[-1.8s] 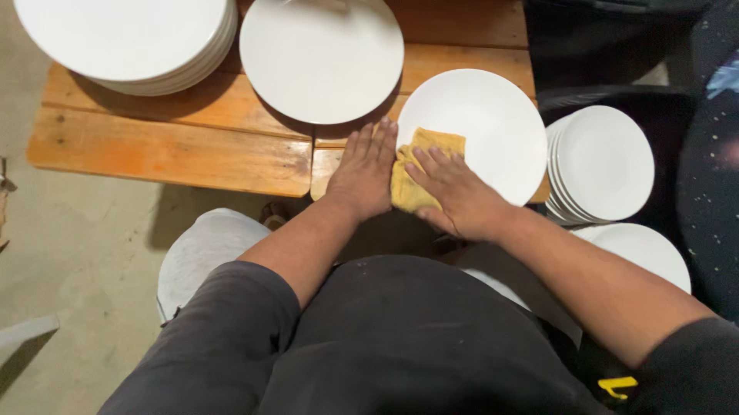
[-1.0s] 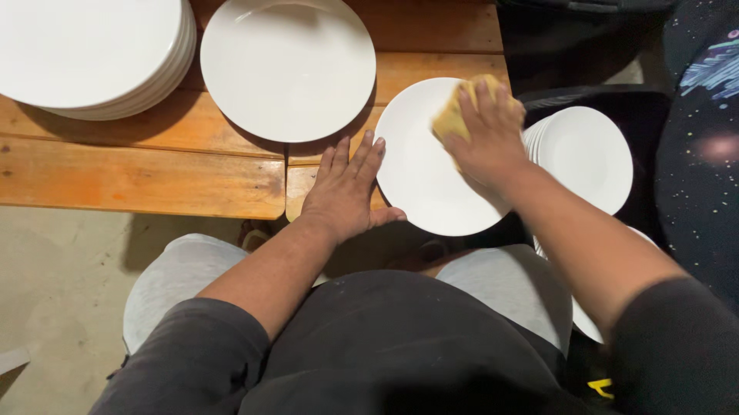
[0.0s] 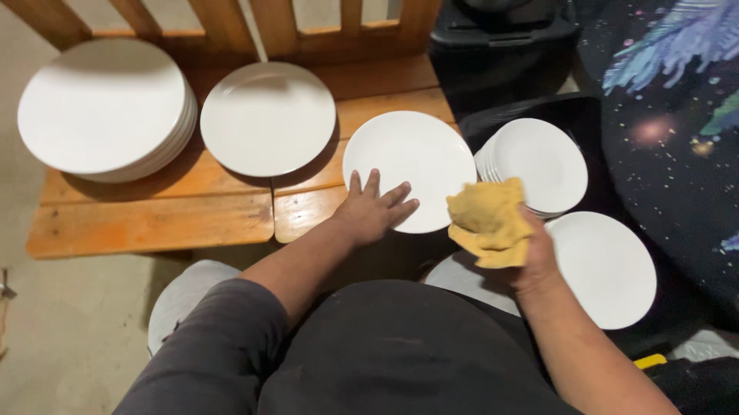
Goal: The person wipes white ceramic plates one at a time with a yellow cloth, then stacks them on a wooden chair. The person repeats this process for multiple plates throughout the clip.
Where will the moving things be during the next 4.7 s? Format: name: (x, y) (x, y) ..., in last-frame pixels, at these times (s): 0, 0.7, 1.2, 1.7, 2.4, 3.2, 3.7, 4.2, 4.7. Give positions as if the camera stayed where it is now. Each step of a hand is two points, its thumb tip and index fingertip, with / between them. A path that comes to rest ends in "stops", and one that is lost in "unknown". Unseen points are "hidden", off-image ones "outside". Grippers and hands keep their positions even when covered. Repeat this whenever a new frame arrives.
yellow cloth: (491, 221) (455, 168) (462, 188) (499, 109) (521, 250) (460, 199) (429, 237) stops
white ceramic plate: (409, 172) (459, 169) (432, 179) (455, 145) (439, 166) (357, 153) (270, 120) (268, 117) (269, 113)
left hand: (378, 219)/(413, 201) (416, 175)/(425, 163) (392, 195)/(389, 163) (423, 233)/(434, 212) (386, 237)/(430, 222) (291, 186)/(296, 168) (236, 165)/(235, 152) (234, 160)/(233, 150) (239, 160)/(222, 145)
right hand: (521, 203)/(489, 193) (443, 228)/(456, 167) (454, 270)/(445, 183) (513, 108)/(471, 99) (542, 208)/(485, 185) (470, 186)/(454, 182) (436, 230)/(422, 221) stops

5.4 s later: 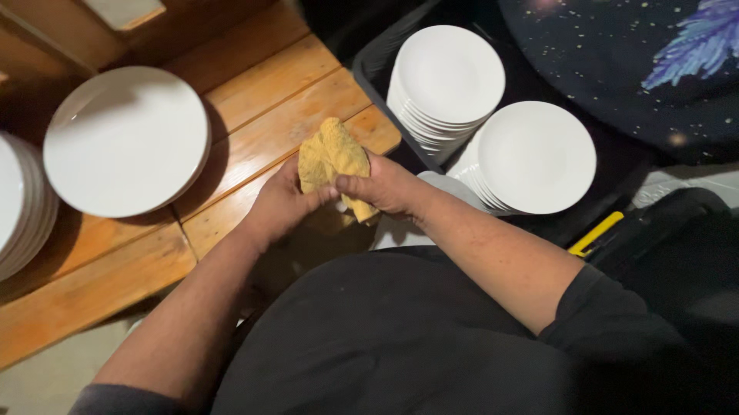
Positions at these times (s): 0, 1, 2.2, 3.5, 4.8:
yellow cloth: (334, 165) (318, 173) (189, 225) (289, 167) (306, 112)
white ceramic plate: (450, 74) (445, 84) (301, 141) (295, 150) (295, 150)
left hand: (331, 193)/(318, 158) (298, 171)/(298, 175) (159, 235)/(153, 200) (282, 233)/(220, 175) (278, 229)/(222, 170)
right hand: (339, 176)/(326, 150) (456, 125)/(440, 139) (342, 172)/(338, 178) (298, 196)/(275, 157) (305, 144)/(292, 103)

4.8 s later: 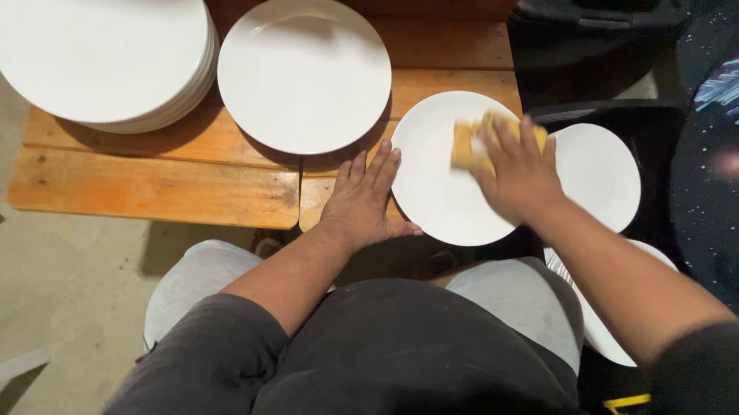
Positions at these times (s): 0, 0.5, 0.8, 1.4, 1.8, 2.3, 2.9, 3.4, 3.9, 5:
yellow cloth: (494, 143) (425, 209) (446, 249) (595, 227) (542, 190) (548, 168) (607, 66) (514, 300) (512, 275) (454, 239)
white ceramic plate: (463, 168) (463, 168) (449, 167) (505, 127) (522, 187) (502, 216) (531, 201) (540, 185) (467, 183) (311, 83)
left hand: (419, 236)/(395, 152) (406, 227)/(390, 149) (421, 210)/(457, 184) (495, 164)/(494, 136) (480, 230)/(491, 193) (468, 255)/(477, 225) (481, 287)/(497, 252) (458, 278)/(514, 264) (399, 246)/(359, 159) (268, 132)/(275, 126)
right hand: (474, 169)/(484, 126) (419, 243)/(420, 198) (459, 272)/(454, 237) (607, 231)/(580, 197) (573, 207)/(569, 149) (541, 208)/(526, 157) (631, 78)/(599, 47) (590, 218)/(531, 189) (531, 218)/(502, 197) (469, 217)/(444, 209)

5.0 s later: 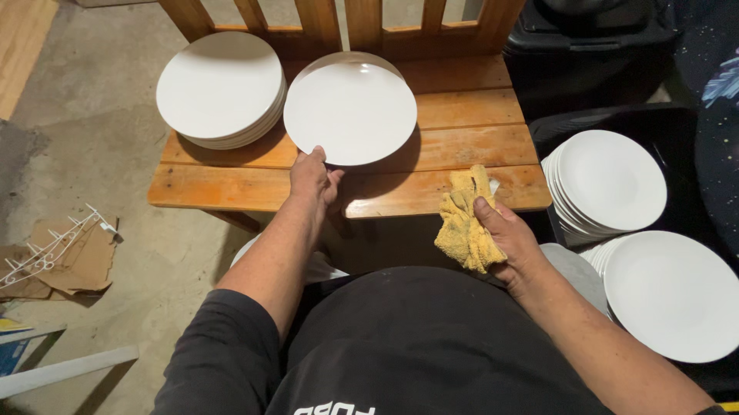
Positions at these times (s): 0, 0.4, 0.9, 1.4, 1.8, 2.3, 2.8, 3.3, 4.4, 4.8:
yellow cloth: (469, 220) (469, 219) (467, 222) (472, 217) (482, 196) (451, 191) (447, 198) (447, 195) (418, 191) (458, 188)
white ceramic plate: (612, 180) (612, 180) (612, 180) (612, 180) (612, 180) (612, 180) (616, 176) (617, 175) (472, 161) (475, 156)
left hand: (317, 148)/(323, 144) (314, 143)/(317, 138) (321, 154)/(310, 129) (328, 148)/(293, 142) (480, 194)/(474, 182) (445, 182)/(428, 176) (439, 188)/(423, 186) (436, 189)/(421, 183) (418, 175)/(416, 167) (460, 185)/(457, 162)
right hand: (479, 197)/(459, 196) (481, 196)/(460, 194) (479, 200)/(459, 201) (480, 203)/(467, 192) (500, 181)/(483, 175) (612, 206)/(587, 210) (605, 213)/(577, 226) (616, 206)/(595, 204) (491, 204)/(472, 221) (482, 202)/(494, 171)

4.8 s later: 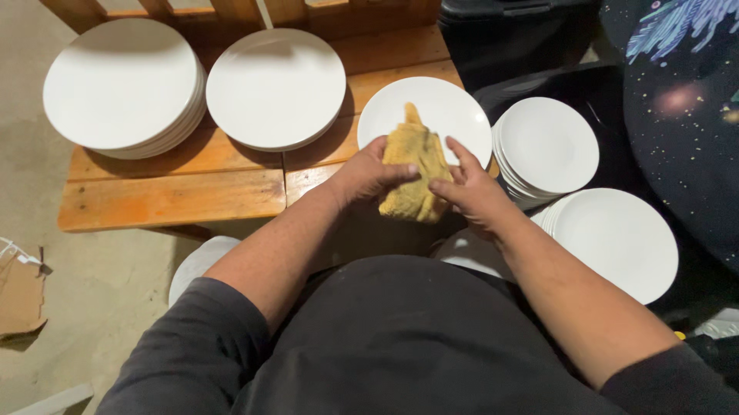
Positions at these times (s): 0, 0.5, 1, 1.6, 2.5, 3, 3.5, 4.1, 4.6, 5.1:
yellow cloth: (413, 168) (420, 153) (439, 105) (410, 133) (449, 167) (399, 108) (451, 151) (428, 110) (436, 170) (401, 138)
left hand: (414, 165)/(409, 141) (390, 149)/(373, 104) (398, 200)/(364, 138) (399, 203)/(364, 140) (403, 199)/(361, 131) stops
right hand: (438, 180)/(447, 147) (453, 161)/(472, 123) (402, 147)/(412, 98) (384, 169)/(384, 133) (438, 205)/(430, 168) (372, 141)/(379, 100) (476, 140)/(469, 136) (418, 140)/(418, 106) (436, 201)/(426, 168) (382, 173)/(383, 131)

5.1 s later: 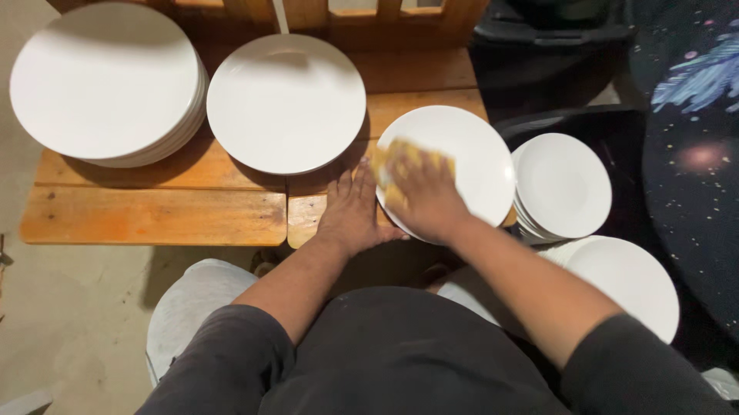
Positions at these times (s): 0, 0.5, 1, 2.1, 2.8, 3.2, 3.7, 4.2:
yellow cloth: (410, 171) (458, 230) (543, 226) (535, 128) (555, 102) (518, 279) (523, 272) (472, 236)
white ceramic plate: (445, 174) (435, 176) (468, 143) (487, 256) (506, 207) (499, 197) (458, 194) (380, 152)
left hand: (405, 238)/(369, 162) (397, 234)/(427, 193) (437, 187)/(461, 156) (449, 271)/(461, 251) (443, 283)/(459, 257) (407, 258)/(464, 243) (367, 215)/(331, 159) (303, 180)/(312, 167)
right hand: (389, 207)/(392, 162) (465, 256)/(457, 227) (585, 222)/(546, 197) (533, 166)/(545, 119) (565, 127)/(511, 123) (554, 198)/(490, 179) (531, 224)/(495, 200) (489, 221)/(461, 210)

